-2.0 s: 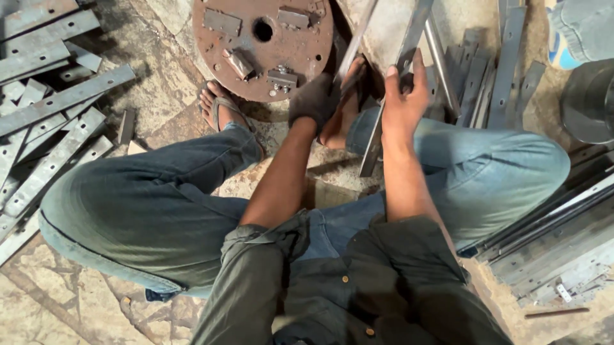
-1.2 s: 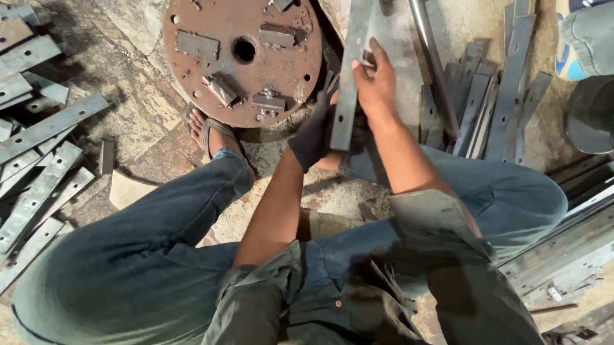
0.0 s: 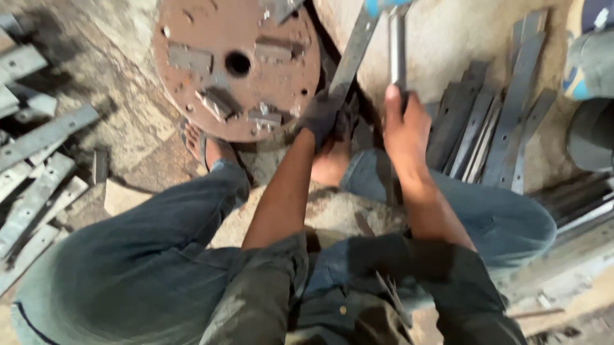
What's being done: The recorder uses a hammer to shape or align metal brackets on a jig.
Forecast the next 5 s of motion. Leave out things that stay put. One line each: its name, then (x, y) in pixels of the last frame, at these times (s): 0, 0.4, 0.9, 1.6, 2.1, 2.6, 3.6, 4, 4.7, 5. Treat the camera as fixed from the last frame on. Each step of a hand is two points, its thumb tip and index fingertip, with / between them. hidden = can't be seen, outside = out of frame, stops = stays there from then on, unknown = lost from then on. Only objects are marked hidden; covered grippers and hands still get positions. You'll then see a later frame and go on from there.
flat steel strip with holes: (354, 53) (351, 61) (365, 54) (422, 44) (369, 50) (362, 52) (355, 65) (353, 68) (404, 64) (426, 67)
blue-headed hammer with steel handle: (397, 58) (403, 59) (429, 83) (434, 101) (442, 81) (395, 80) (395, 56) (396, 46) (413, 113) (414, 121)
left hand: (343, 89)/(345, 100) (331, 119)/(335, 135) (342, 108)/(348, 123) (421, 64)/(439, 67) (352, 92)/(353, 99) (350, 88)/(344, 97) (327, 149)/(321, 164) (322, 159)/(312, 172) (383, 103)/(400, 121) (416, 82)/(423, 117)
right hand: (388, 85)/(391, 100) (394, 61)/(397, 76) (425, 90)/(416, 115) (440, 107)/(424, 124) (420, 116)/(422, 125) (383, 113)/(397, 114) (379, 97)/(393, 102) (385, 66)/(397, 73) (407, 129)/(401, 139) (414, 130)/(407, 142)

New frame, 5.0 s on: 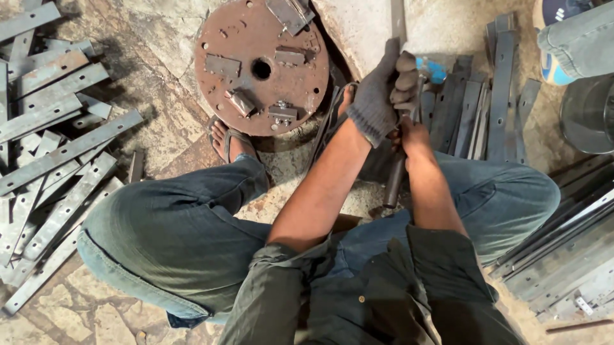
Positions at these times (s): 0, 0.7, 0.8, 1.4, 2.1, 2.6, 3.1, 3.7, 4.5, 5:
flat steel strip with holes: (397, 24) (389, 28) (377, 37) (358, 55) (352, 65) (350, 58) (370, 43) (368, 62) (355, 82) (361, 68)
blue-headed hammer with steel handle: (408, 120) (405, 112) (404, 108) (376, 69) (382, 56) (393, 72) (404, 99) (389, 80) (386, 67) (403, 79)
left hand: (392, 39)/(400, 66) (386, 46)/(402, 65) (374, 62)/(384, 78) (348, 80)/(348, 100) (339, 127)/(339, 139) (333, 131)/(335, 138) (358, 78)/(367, 88) (353, 95)/(353, 104) (322, 166)/(322, 164) (333, 143)/(332, 150)
right hand: (404, 115)/(399, 127) (399, 109)/(394, 121) (397, 109)/(393, 120) (373, 91)/(385, 91) (372, 62)/(384, 63) (384, 83)/(394, 89) (391, 108)/(393, 117) (376, 107)/(389, 108) (377, 82)/(391, 84) (391, 88)/(404, 91)

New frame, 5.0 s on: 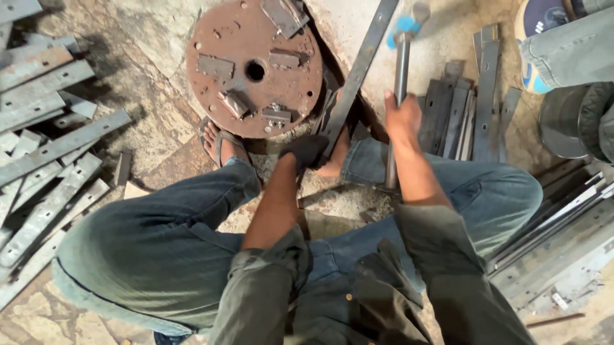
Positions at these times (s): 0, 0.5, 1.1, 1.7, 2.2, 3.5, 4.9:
flat steel strip with holes: (358, 72) (408, 28) (404, 35) (370, 55) (364, 61) (409, 23) (368, 55)
blue-headed hammer with steel handle: (400, 84) (416, 110) (412, 113) (424, 88) (401, 55) (417, 113) (390, 64)
left hand: (329, 147)/(328, 154) (396, 72)/(411, 91) (394, 53)/(411, 76) (342, 119)/(338, 131) (335, 126)/(331, 143) (398, 57)/(410, 88) (362, 93)/(356, 102)
right hand: (388, 93)/(401, 96) (405, 120)/(402, 118) (397, 119)/(409, 127) (412, 96)/(409, 111) (387, 58)/(400, 66) (406, 115)/(405, 121) (380, 87)/(393, 89)

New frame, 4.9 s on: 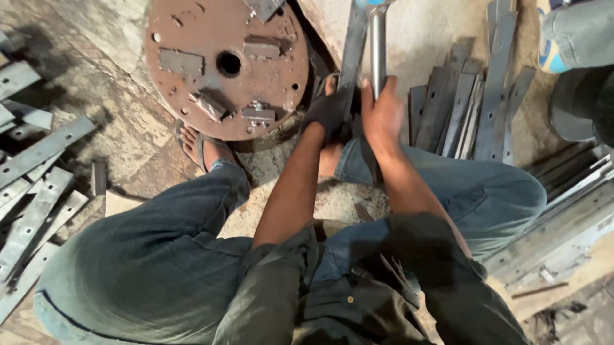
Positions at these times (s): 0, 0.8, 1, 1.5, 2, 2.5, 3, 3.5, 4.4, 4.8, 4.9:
flat steel strip with holes: (354, 43) (342, 50) (360, 52) (396, 52) (399, 43) (400, 48) (351, 47) (348, 47) (392, 33) stops
blue-headed hammer with steel handle: (378, 58) (403, 99) (407, 117) (408, 122) (403, 120) (408, 125) (404, 108) (391, 34) (411, 111) (410, 106) (410, 105)
left hand: (348, 88)/(342, 95) (317, 113)/(329, 128) (344, 119)/(355, 120) (370, 67)/(430, 83) (390, 80)/(409, 91) (391, 70)/(412, 79) (330, 101)/(322, 109) (315, 110)/(316, 123) (383, 48)/(402, 73) stops
right hand: (367, 85)/(381, 86) (390, 102)/(394, 117) (398, 112)/(396, 124) (403, 112)/(396, 126) (400, 115)/(391, 122) (401, 113)/(395, 129) (387, 111)/(390, 120) (377, 41)/(394, 40) (404, 105)/(400, 117) stops

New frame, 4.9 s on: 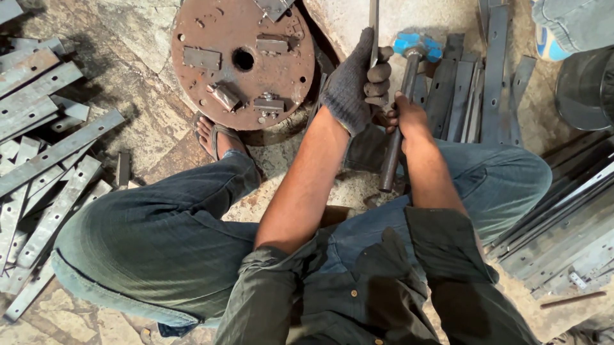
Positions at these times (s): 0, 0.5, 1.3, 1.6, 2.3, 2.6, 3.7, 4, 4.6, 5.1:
flat steel strip with holes: (374, 19) (358, 29) (355, 44) (358, 47) (374, 60) (382, 71) (374, 79) (386, 79) (381, 79) (392, 76)
blue-headed hammer with steel handle: (404, 94) (402, 94) (430, 70) (449, 51) (464, 50) stops
thin straight steel bar: hidden hidden hidden hidden hidden hidden (316, 107) (350, 96) (369, 92) (382, 92)
left hand: (366, 31)/(386, 52) (342, 39)/(391, 54) (349, 65)/(366, 90) (363, 76)/(374, 85) (343, 124)/(336, 130) (298, 144)/(296, 143) (319, 121)/(310, 114) (355, 51)/(355, 40) (365, 50)/(364, 31) (374, 54)/(376, 36)
right hand: (398, 94)/(395, 105) (396, 94)/(393, 105) (421, 73)/(435, 70) (450, 62)/(458, 49) (371, 82)/(375, 73) (380, 82)/(377, 81) (370, 105)/(370, 98) (379, 105)/(380, 103) (376, 105)/(376, 102) (385, 101)/(385, 95)

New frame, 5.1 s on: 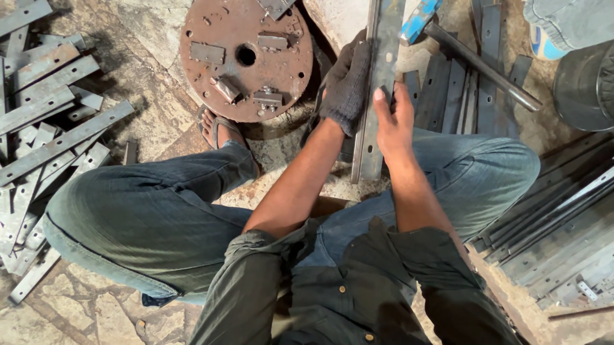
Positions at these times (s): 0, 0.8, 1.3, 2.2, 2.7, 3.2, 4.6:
flat steel strip with holes: (384, 69) (382, 73) (380, 70) (377, 64) (372, 67) (396, 57) (367, 74)
thin straight steel bar: (367, 75) (365, 79) (362, 75) (360, 69) (354, 71) (348, 64) (352, 80)
left hand: (365, 47)/(369, 33) (362, 49)/(366, 33) (362, 48)/(363, 33) (355, 49)/(358, 37) (351, 55)/(351, 43) (341, 49)/(346, 32) (351, 57)/(349, 43)
right hand: (377, 92)/(378, 88) (375, 94)/(374, 86) (372, 92)/(373, 83) (370, 97)/(371, 87) (366, 102)/(368, 93) (397, 100)/(379, 87) (362, 96)/(368, 82)

